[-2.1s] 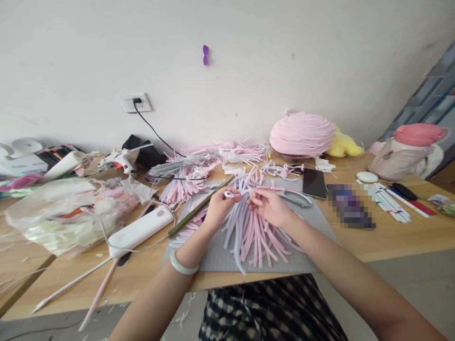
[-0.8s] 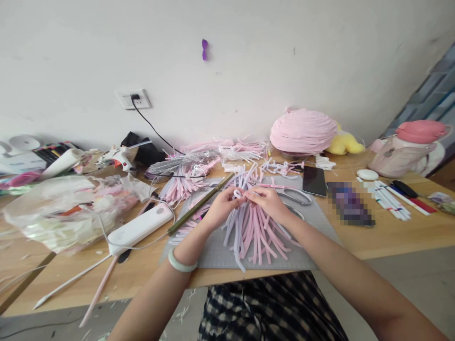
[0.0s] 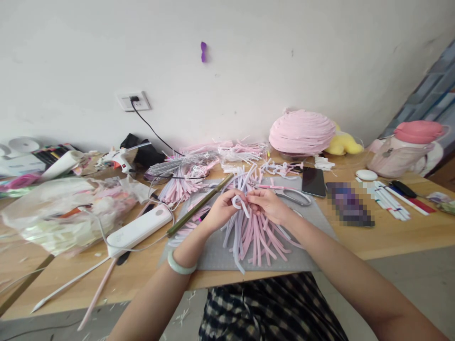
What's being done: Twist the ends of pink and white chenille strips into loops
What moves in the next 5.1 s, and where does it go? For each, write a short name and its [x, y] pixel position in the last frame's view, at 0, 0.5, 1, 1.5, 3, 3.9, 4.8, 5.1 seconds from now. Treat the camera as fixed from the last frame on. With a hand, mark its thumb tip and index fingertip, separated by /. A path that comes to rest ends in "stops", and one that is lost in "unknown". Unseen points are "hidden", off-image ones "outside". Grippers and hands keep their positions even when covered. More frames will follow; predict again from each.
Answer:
left hand: [249, 204]/[245, 202] [240, 199]/[241, 197] [243, 198]/[235, 193] [233, 187]/[240, 195] [246, 200]/[243, 200] [242, 193]/[241, 201] [244, 198]/[238, 195] [244, 199]/[239, 195]
right hand: [246, 198]/[248, 202] [243, 197]/[245, 203] [245, 199]/[244, 200] [249, 195]/[247, 198] [250, 193]/[245, 193] [245, 203]/[239, 206] [246, 199]/[244, 201] [246, 195]/[249, 197]

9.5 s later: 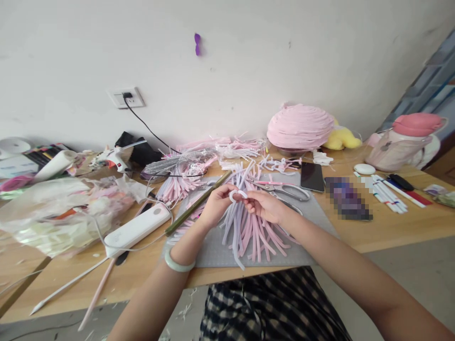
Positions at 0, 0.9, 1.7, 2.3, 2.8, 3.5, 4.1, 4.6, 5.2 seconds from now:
left hand: [242, 196]/[240, 193] [244, 197]/[240, 199] [250, 206]/[244, 209] [244, 195]/[241, 195] [243, 192]/[239, 194] [241, 194]/[235, 191] [249, 203]/[244, 201] [243, 194]/[236, 194] [244, 196]/[234, 196]
right hand: [243, 194]/[246, 199] [241, 198]/[242, 195] [244, 199]/[241, 198] [246, 197]/[250, 202] [247, 192]/[246, 191] [245, 192]/[243, 194] [246, 195]/[246, 193] [249, 190]/[249, 188] [245, 194]/[249, 188]

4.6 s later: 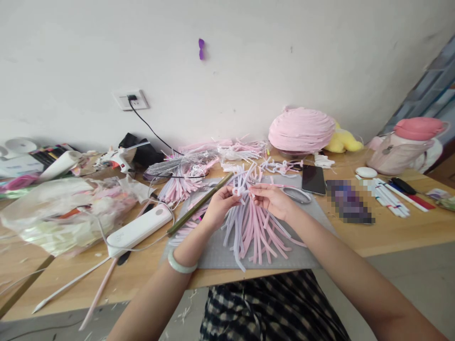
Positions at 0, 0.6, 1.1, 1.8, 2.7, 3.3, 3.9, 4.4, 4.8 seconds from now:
white chenille strip with looped ends: [240, 192] [239, 194] [239, 193] [242, 198] [245, 203] [243, 199] stops
left hand: [244, 196]/[237, 195] [245, 198]/[235, 197] [244, 197]/[236, 197] [247, 201]/[242, 198] [250, 206]/[243, 205] [250, 205]/[243, 201] [247, 201]/[245, 191] [250, 203]/[244, 199] [246, 198]/[243, 197]
right hand: [251, 192]/[250, 190] [246, 195]/[250, 190] [245, 194]/[249, 190] [249, 196]/[244, 197] [248, 201]/[252, 207] [247, 199]/[250, 207] [247, 195]/[247, 198] [248, 193]/[247, 197] [248, 198]/[248, 200]

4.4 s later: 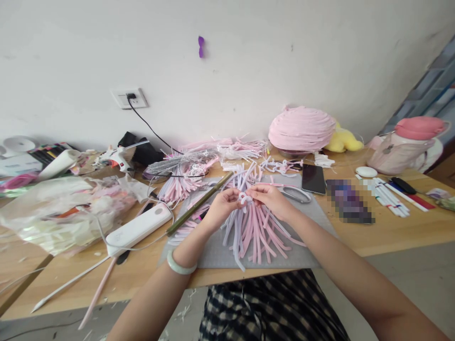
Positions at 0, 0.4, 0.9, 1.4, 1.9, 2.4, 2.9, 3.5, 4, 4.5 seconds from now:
left hand: [249, 203]/[243, 198] [246, 197]/[242, 197] [247, 198]/[241, 197] [245, 200]/[243, 200] [242, 199]/[243, 198] [244, 196]/[239, 197] [247, 199]/[242, 200] [246, 199]/[244, 200] [247, 199]/[240, 200] [241, 193]/[235, 191]
right hand: [248, 192]/[246, 197] [247, 197]/[248, 200] [247, 197]/[248, 199] [249, 199]/[247, 202] [249, 200]/[241, 199] [247, 198]/[243, 202] [246, 200]/[248, 206] [248, 200]/[245, 201] [249, 200]/[253, 208] [243, 197]/[244, 200]

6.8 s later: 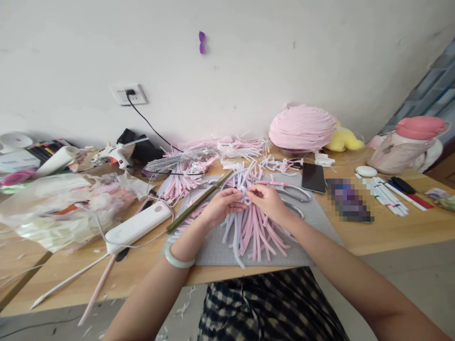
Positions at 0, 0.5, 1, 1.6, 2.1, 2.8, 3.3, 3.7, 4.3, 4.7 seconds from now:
left hand: [244, 194]/[243, 196] [245, 196]/[240, 199] [245, 206]/[242, 207] [246, 204]/[241, 202] [246, 203]/[242, 203] [242, 188]/[244, 195] [248, 196]/[245, 194] [248, 196]/[245, 196] [245, 193]/[245, 197] [241, 195]/[242, 195]

